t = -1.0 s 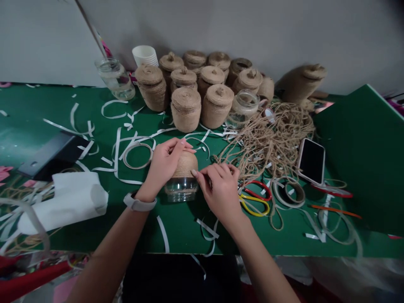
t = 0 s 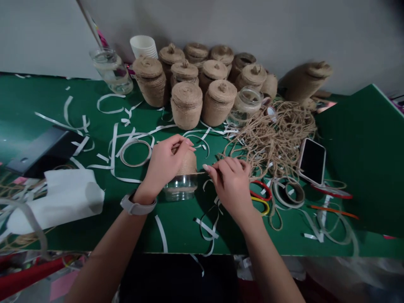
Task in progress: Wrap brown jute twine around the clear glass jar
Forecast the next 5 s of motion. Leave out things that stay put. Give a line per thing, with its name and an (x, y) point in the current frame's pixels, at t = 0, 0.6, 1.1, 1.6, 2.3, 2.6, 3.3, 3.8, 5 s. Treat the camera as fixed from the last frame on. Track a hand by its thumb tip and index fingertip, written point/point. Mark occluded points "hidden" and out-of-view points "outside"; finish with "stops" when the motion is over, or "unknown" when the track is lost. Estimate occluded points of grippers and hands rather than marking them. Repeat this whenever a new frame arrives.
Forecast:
left hand: (190, 140)/(194, 148) (191, 140)/(194, 135) (190, 137)/(193, 152) (171, 135)/(191, 150) (176, 130)/(192, 153) (178, 136)/(193, 151) (176, 132)/(193, 154) (190, 142)/(196, 137) (203, 141)/(199, 155)
right hand: (206, 166)/(212, 173) (197, 169)/(202, 177) (202, 167)/(207, 175) (203, 167)/(205, 178) (200, 165)/(204, 175) (199, 167)/(202, 177) (203, 164)/(211, 176) (200, 166)/(203, 177) (199, 166)/(202, 176)

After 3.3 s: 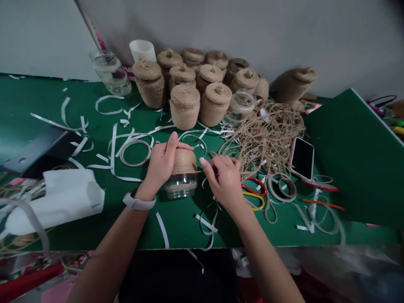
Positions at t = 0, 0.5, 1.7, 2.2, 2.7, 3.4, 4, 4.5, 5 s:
glass jar partly wrapped in twine: (181, 173) (184, 173) (183, 178) (186, 171) (189, 173) (182, 172) (190, 181) (187, 173) (188, 184)
left hand: (176, 131)/(192, 152) (189, 140)/(195, 136) (202, 139)/(198, 153) (187, 131)/(197, 152) (195, 141)/(200, 150) (178, 134)/(189, 150) (204, 140)/(199, 143) (184, 131)/(196, 154) (205, 143)/(201, 153)
right hand: (202, 161)/(209, 172) (199, 163)/(202, 174) (198, 163)/(200, 173) (209, 153)/(212, 165) (207, 161)/(209, 171) (206, 156)/(209, 167) (204, 159)/(207, 168) (207, 157)/(209, 169) (201, 161)/(204, 171)

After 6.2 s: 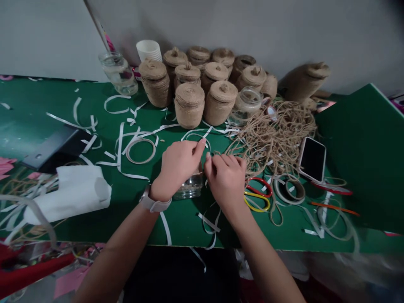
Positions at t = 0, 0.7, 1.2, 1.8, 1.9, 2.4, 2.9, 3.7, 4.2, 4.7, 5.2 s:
glass jar partly wrapped in twine: (187, 178) (189, 175) (189, 168) (188, 177) (188, 171) (189, 168) (186, 168) (187, 169) (189, 168) (190, 178) (188, 171)
brown jute twine: (204, 170) (204, 165) (206, 167) (201, 162) (201, 167) (203, 162) (207, 164) (197, 161) (205, 166) (201, 165) (202, 167)
left hand: (207, 139)/(202, 159) (199, 141)/(199, 150) (189, 133)/(198, 149) (202, 134)/(198, 154) (197, 132)/(198, 153) (193, 136)/(196, 144) (194, 131)/(197, 149) (185, 134)/(192, 139) (183, 129)/(197, 147) (204, 132)/(202, 144) (191, 126)/(199, 151)
right hand: (209, 156)/(210, 168) (206, 159)/(208, 169) (211, 151)/(212, 163) (201, 153)/(204, 163) (204, 151)/(206, 161) (205, 154)/(206, 164) (211, 147)/(214, 160) (198, 154)/(200, 164) (210, 151)/(210, 163) (202, 155)/(204, 164) (205, 154)/(208, 165)

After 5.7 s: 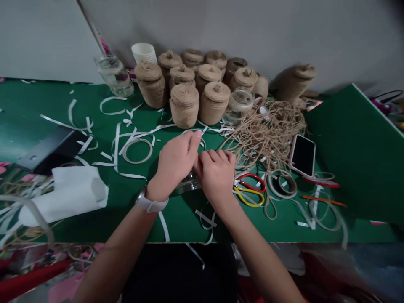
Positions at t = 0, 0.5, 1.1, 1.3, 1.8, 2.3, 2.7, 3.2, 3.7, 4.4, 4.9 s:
glass jar partly wrapped in twine: (187, 177) (186, 167) (188, 172) (188, 173) (187, 167) (185, 169) (187, 167) (182, 174) (184, 166) (187, 164) (184, 169)
left hand: (199, 132)/(198, 147) (182, 126)/(196, 149) (197, 135)/(201, 145) (203, 131)/(202, 153) (175, 130)/(193, 148) (195, 129)/(198, 151) (172, 129)/(189, 147) (196, 131)/(195, 154) (167, 129)/(184, 146) (177, 124)/(193, 145) (192, 129)/(194, 146)
right hand: (197, 154)/(200, 162) (206, 150)/(208, 161) (201, 153)/(202, 162) (201, 151)/(203, 160) (202, 152)/(204, 162) (204, 149)/(206, 160) (205, 151)/(207, 161) (195, 152)/(197, 160) (201, 152)/(202, 162) (207, 146)/(208, 156) (198, 152)/(200, 161)

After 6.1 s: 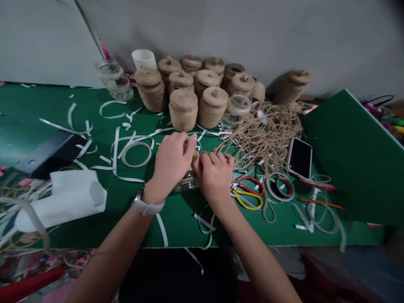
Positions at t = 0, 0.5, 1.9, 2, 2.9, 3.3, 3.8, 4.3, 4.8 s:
left hand: (196, 136)/(193, 151) (189, 140)/(190, 148) (198, 134)/(198, 146) (201, 133)/(199, 150) (202, 132)/(201, 151) (171, 131)/(190, 147) (194, 130)/(195, 151) (188, 133)/(193, 146) (185, 127)/(194, 151)
right hand: (197, 156)/(198, 163) (201, 152)/(203, 162) (198, 156)/(200, 164) (197, 155)/(200, 164) (203, 153)/(204, 163) (203, 153)/(203, 162) (202, 152)/(203, 161) (202, 155)/(202, 163) (205, 151)/(206, 161)

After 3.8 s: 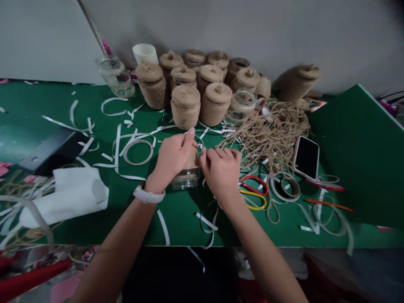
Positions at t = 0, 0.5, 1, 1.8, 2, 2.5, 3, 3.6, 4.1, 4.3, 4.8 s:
left hand: (196, 127)/(198, 149) (191, 131)/(195, 144) (187, 125)/(197, 149) (182, 123)/(197, 149) (170, 126)/(191, 147) (206, 129)/(202, 152) (194, 132)/(200, 148) (181, 123)/(196, 145) (203, 131)/(199, 148) (195, 127)/(200, 146) (205, 137)/(202, 145)

